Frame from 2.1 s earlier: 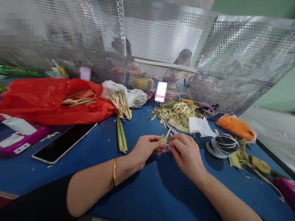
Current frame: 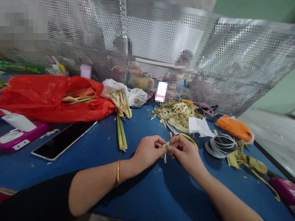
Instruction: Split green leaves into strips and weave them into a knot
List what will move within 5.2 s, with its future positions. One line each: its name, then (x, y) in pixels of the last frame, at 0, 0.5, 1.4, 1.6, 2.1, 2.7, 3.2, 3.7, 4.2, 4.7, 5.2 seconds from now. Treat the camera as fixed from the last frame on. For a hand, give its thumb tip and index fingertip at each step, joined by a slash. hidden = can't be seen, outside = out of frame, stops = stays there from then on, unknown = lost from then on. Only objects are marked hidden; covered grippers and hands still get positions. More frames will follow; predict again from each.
green woven leaf-strip knot: (166, 146) (167, 147) (171, 160) (171, 159) (169, 150) (166, 145) (165, 144) (164, 144) (163, 143) stops
left hand: (169, 149)/(167, 147) (167, 149)/(168, 148) (169, 164)/(168, 167) (172, 164)/(173, 165) (177, 153)/(170, 159) (172, 148)/(168, 152) (170, 148)/(167, 151) (172, 141)/(168, 146) (170, 141)/(168, 144) (168, 141)/(166, 143) (168, 137)/(166, 143)
right hand: (168, 147)/(170, 145) (167, 147)/(168, 144) (170, 143)/(174, 146) (173, 139)/(175, 143) (175, 135)/(175, 140) (172, 145)/(168, 143) (164, 159)/(158, 154) (165, 162)/(157, 158) (163, 161)/(155, 158) (169, 145)/(172, 154) (172, 137)/(173, 149)

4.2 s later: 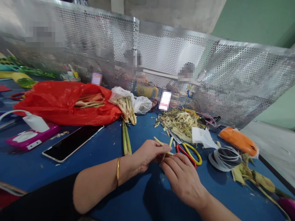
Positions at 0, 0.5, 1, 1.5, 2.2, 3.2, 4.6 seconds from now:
green woven leaf-strip knot: (168, 152) (166, 149) (167, 150) (172, 159) (172, 169) (169, 151) (168, 149)
left hand: (175, 149)/(172, 153) (173, 150)/(170, 151) (173, 145)/(170, 151) (179, 160)/(174, 164) (179, 166)/(168, 174) (171, 155)/(172, 150) (174, 146)/(171, 152)
right hand: (167, 169)/(159, 166) (174, 154)/(176, 164) (177, 146)/(177, 158) (177, 146)/(180, 156) (171, 153)/(175, 161) (169, 166)/(166, 170) (175, 152)/(177, 160)

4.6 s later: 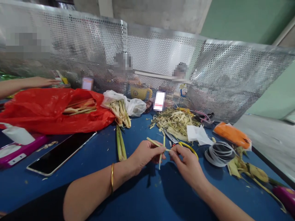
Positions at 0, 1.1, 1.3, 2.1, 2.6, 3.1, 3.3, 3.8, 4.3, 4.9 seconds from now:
green woven leaf-strip knot: (163, 150) (163, 153) (161, 154) (161, 151) (164, 152) (168, 150) (167, 151) (164, 156) (163, 153) (168, 171)
left hand: (169, 146)/(166, 153) (170, 152)/(168, 157) (170, 154)/(164, 158) (168, 149)/(163, 154) (171, 152)/(164, 156) (162, 147)/(165, 147) (159, 137)/(165, 149) (171, 156)/(170, 160) (168, 148)/(167, 154) (173, 168)/(167, 180)
right hand: (170, 152)/(173, 160) (170, 152)/(171, 158) (169, 152)/(171, 160) (170, 150)/(170, 153) (171, 150)/(170, 150) (176, 146)/(175, 150) (176, 147)/(175, 151) (171, 152)/(171, 155) (174, 147)/(173, 146) (168, 154)/(170, 158)

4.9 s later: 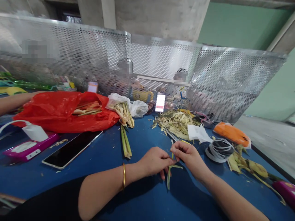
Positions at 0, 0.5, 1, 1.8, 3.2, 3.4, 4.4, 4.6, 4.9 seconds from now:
green woven leaf-strip knot: (171, 165) (168, 153) (166, 155) (170, 150) (170, 152) (171, 152) (166, 147) (164, 145) (166, 146)
left hand: (176, 162)/(170, 173) (170, 152)/(171, 159) (173, 151)/(174, 157) (173, 149)/(175, 150) (171, 153)/(173, 157) (172, 152)/(174, 157) (171, 151)/(170, 150) (168, 148)/(168, 147) (170, 149)/(171, 148)
right hand: (171, 148)/(172, 153) (173, 151)/(171, 153) (170, 154)/(169, 158) (172, 149)/(174, 156) (173, 149)/(172, 151) (173, 149)/(173, 149) (172, 154)/(170, 157) (170, 151)/(169, 157) (173, 144)/(173, 149)

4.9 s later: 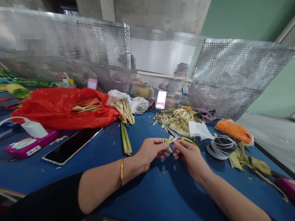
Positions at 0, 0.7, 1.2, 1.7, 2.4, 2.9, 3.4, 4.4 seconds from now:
green woven leaf-strip knot: (167, 142) (167, 146) (168, 148) (168, 149) (169, 150) (169, 150) (168, 148) (172, 157)
left hand: (170, 146)/(172, 145) (170, 151)/(166, 146) (170, 152)/(166, 147) (167, 153)/(166, 150) (166, 154)/(167, 152) (166, 154)/(166, 153) (167, 151)/(166, 151) (174, 161)/(171, 157)
right hand: (173, 141)/(173, 146) (172, 145)/(170, 148) (170, 148)/(172, 154) (171, 150)/(173, 155) (173, 153)/(175, 157) (172, 152)/(174, 157) (169, 149)/(170, 153) (170, 148)/(174, 153)

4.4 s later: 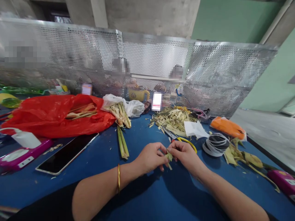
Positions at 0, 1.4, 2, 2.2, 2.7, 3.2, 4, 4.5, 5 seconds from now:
green woven leaf-strip knot: (169, 157) (166, 152) (162, 150) (163, 147) (163, 145) (164, 144) (164, 147) (163, 147) (164, 145)
left hand: (171, 162)/(168, 158) (170, 154)/(169, 157) (166, 147)/(168, 153) (166, 149)/(165, 153) (165, 151)/(164, 153) (168, 147)/(167, 153) (168, 144)/(168, 151) (170, 147)/(168, 149) (167, 143)/(165, 144)
right hand: (166, 148)/(170, 154) (169, 146)/(172, 152) (165, 157)/(161, 156) (165, 158)/(161, 155) (165, 160)/(159, 153) (167, 155)/(163, 150) (166, 153)/(165, 155) (164, 157)/(161, 158) (166, 148)/(170, 156)

